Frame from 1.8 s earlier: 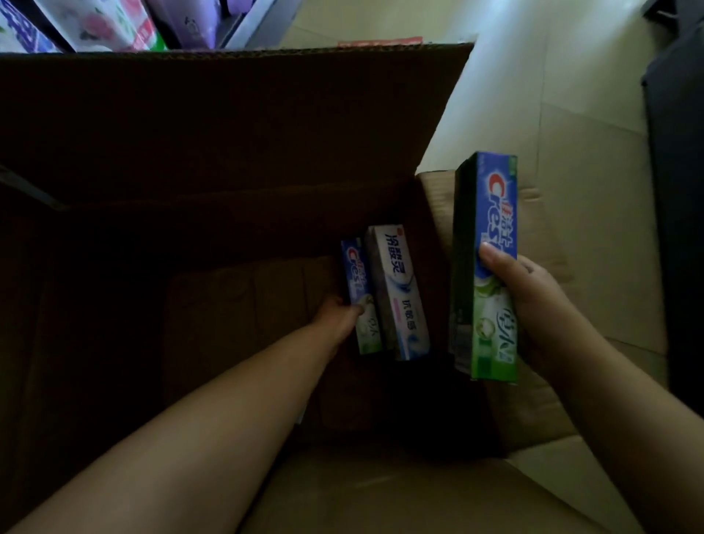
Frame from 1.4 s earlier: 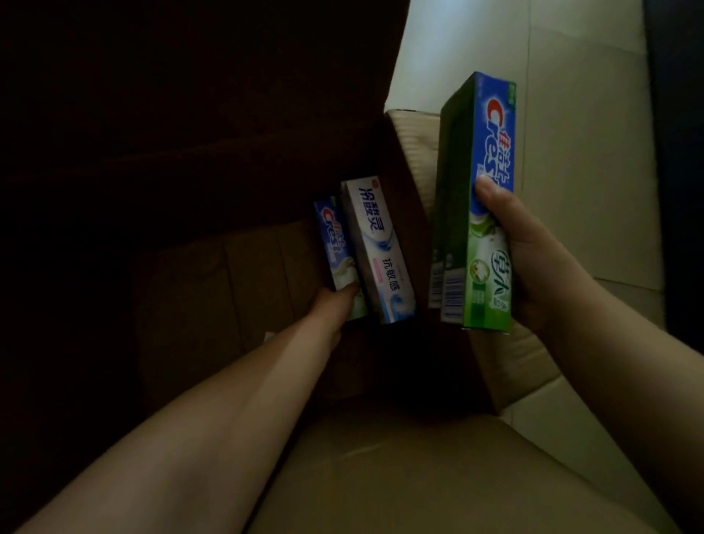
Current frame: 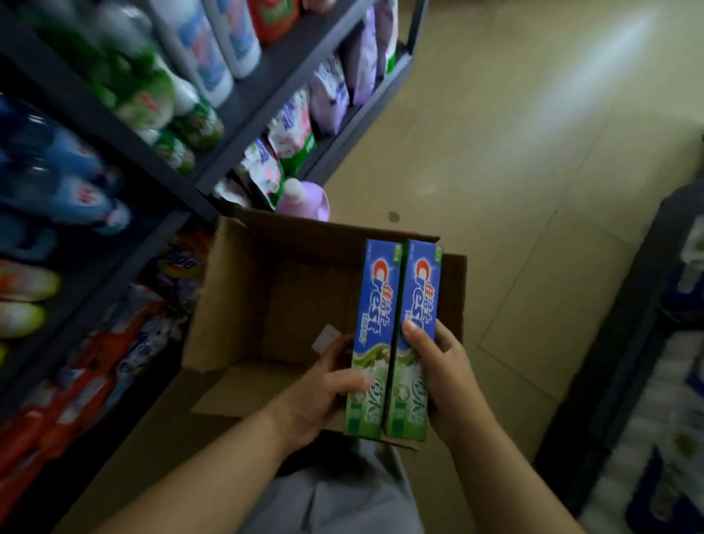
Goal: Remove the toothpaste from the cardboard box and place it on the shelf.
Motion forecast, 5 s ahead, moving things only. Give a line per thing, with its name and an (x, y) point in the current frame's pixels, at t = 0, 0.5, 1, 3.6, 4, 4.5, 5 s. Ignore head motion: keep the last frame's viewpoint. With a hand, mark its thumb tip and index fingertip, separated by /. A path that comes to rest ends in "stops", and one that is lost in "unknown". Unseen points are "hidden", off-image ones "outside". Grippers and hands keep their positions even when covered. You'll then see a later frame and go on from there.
pair of blue-green Crest toothpaste boxes: (415, 339) (132, 427) hidden outside outside stops
blue-green Crest toothpaste box: (374, 338) (14, 454) hidden hidden hidden hidden outside

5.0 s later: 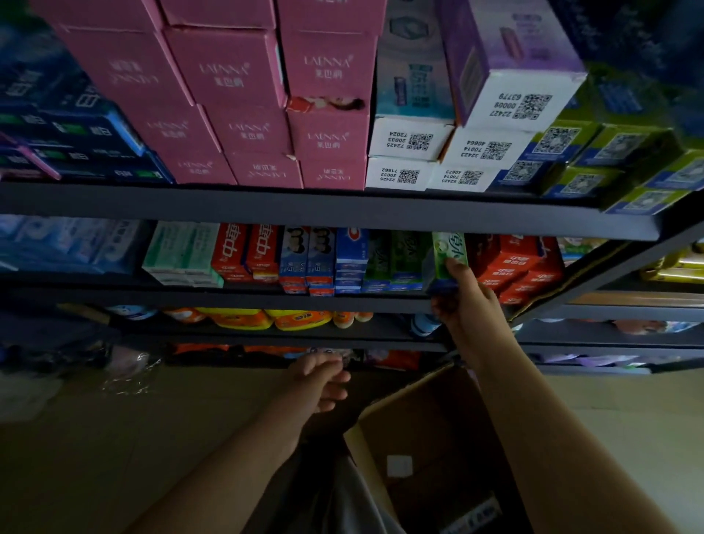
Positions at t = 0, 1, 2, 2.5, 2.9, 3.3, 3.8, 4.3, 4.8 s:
left hand: (339, 365)/(346, 363) (288, 394)/(298, 390) (266, 398)/(276, 398) (288, 401)/(295, 401) (383, 456)/(390, 461) (456, 530)/(457, 531) (460, 510)/(460, 510) (462, 519)/(458, 503) (461, 531)/(460, 527)
right hand: (446, 260)/(436, 276) (443, 266)/(436, 282) (441, 310)/(421, 295) (461, 331)/(458, 334) outside outside outside outside/(494, 531) outside

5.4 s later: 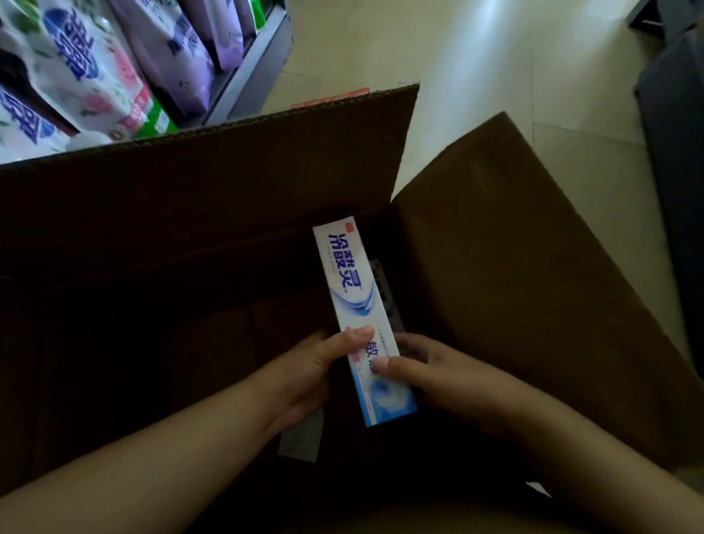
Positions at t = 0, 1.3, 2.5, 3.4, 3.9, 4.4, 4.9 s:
pair of white-blue toothpaste boxes: (364, 320) (497, 282) hidden hidden hidden hidden hidden
left hand: (383, 341)/(389, 327) (413, 328)/(388, 334) unknown
right hand: (366, 364)/(368, 346) (537, 361)/(472, 334) unknown

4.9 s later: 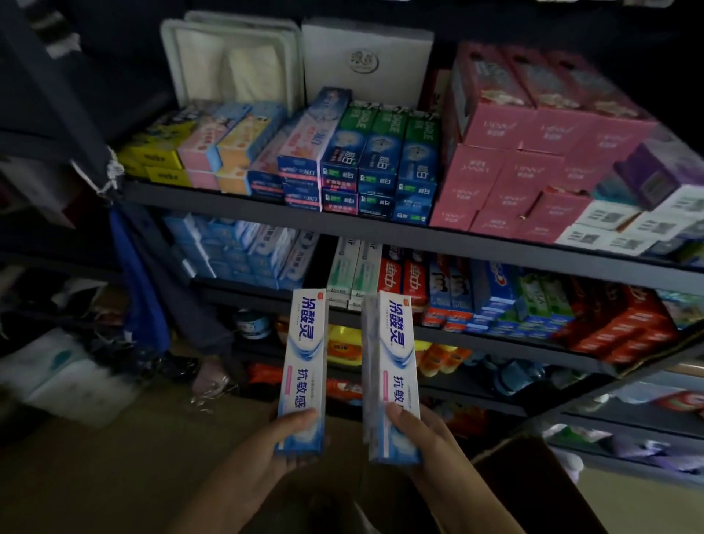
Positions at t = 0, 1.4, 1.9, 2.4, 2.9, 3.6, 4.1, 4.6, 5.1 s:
pair of white-blue toothpaste boxes: (394, 377) (288, 256) (291, 260) (290, 257) (290, 257) hidden hidden hidden hidden
white-blue toothpaste box: (304, 370) (185, 326) (185, 334) (192, 338) (187, 329) (264, 282) (286, 273) (281, 254) (284, 250)
white-blue toothpaste box: hidden hidden hidden hidden hidden (240, 280) (242, 271) (250, 253) (256, 246)
left hand: (317, 423)/(321, 408) (175, 354)/(193, 353) (163, 367)/(199, 365) (175, 371)/(203, 366) (160, 365)/(203, 361) (237, 303)/(253, 293) (234, 288)/(242, 285) (247, 257)/(251, 261) (245, 257)/(248, 254)
right hand: (379, 412)/(379, 400) (280, 250)/(281, 246) (284, 240)/(296, 248) (289, 256)/(292, 252) (290, 251)/(299, 258) (253, 292)/(251, 303) (285, 273)/(285, 280) (282, 244)/(281, 244) (293, 247)/(293, 250)

